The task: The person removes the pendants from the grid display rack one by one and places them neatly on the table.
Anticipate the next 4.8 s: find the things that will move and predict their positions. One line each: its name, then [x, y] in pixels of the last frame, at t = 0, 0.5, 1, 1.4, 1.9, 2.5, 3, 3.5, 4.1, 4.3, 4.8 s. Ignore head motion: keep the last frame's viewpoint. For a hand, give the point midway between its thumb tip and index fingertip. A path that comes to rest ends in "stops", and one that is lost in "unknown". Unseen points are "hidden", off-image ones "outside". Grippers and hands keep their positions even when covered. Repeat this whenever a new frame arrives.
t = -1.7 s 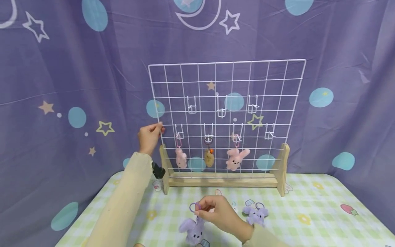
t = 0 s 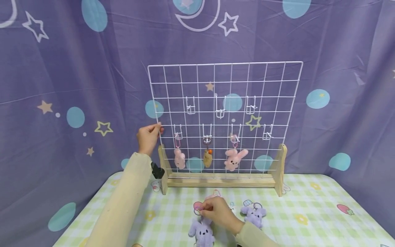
right hand: [195, 213] [196, 211] [211, 190] [228, 165] [232, 147] [232, 146] [229, 147] [229, 147] [234, 144] [234, 142] [235, 140]

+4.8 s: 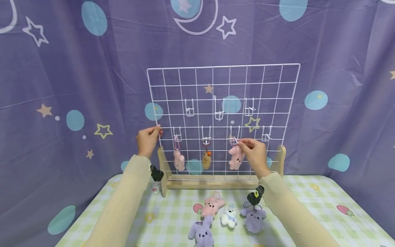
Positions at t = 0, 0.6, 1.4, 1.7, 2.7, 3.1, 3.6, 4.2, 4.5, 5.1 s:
pink plush bunny keychain: [236, 158] [237, 160] [234, 179] [232, 190] [234, 239] [235, 241] [232, 237] [228, 239] [228, 240] [222, 238]
right hand: [234, 141] [235, 143] [232, 162] [229, 174] [230, 224] [228, 228] [224, 219] [217, 220] [217, 220] [217, 208]

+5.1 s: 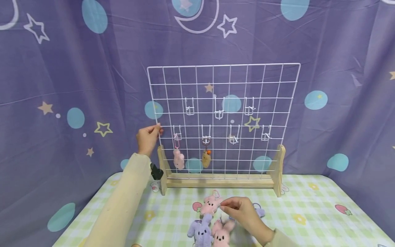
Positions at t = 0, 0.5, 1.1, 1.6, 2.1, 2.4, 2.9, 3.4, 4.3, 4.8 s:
brown plush capybara keychain: [206, 159] [206, 159] [206, 159] [206, 159] [206, 159] [205, 161] [207, 160] [208, 159] [208, 173] [214, 199]
right hand: [216, 207] [213, 183] [207, 160] [206, 146] [202, 145] [200, 146] [202, 145] [202, 144] [202, 156] [207, 180]

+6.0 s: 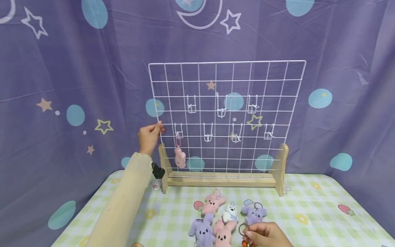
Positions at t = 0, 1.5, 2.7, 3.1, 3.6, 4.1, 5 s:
right hand: [240, 234] [241, 228] [221, 203] [205, 185] [189, 166] [182, 147] [173, 145]

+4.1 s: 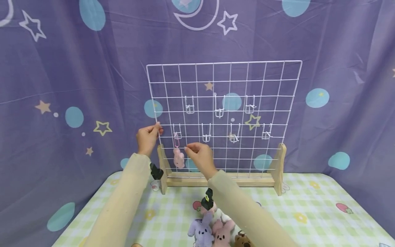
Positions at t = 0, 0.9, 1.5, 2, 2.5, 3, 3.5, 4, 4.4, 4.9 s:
pink plush bunny keychain: [179, 158] [179, 158] [177, 159] [177, 160] [179, 155] [180, 156] [182, 158] [181, 156] [185, 162] [194, 181]
right hand: [181, 147] [172, 146] [171, 148] [173, 147] [175, 141] [175, 139] [172, 136] [171, 134] [174, 140] [184, 157]

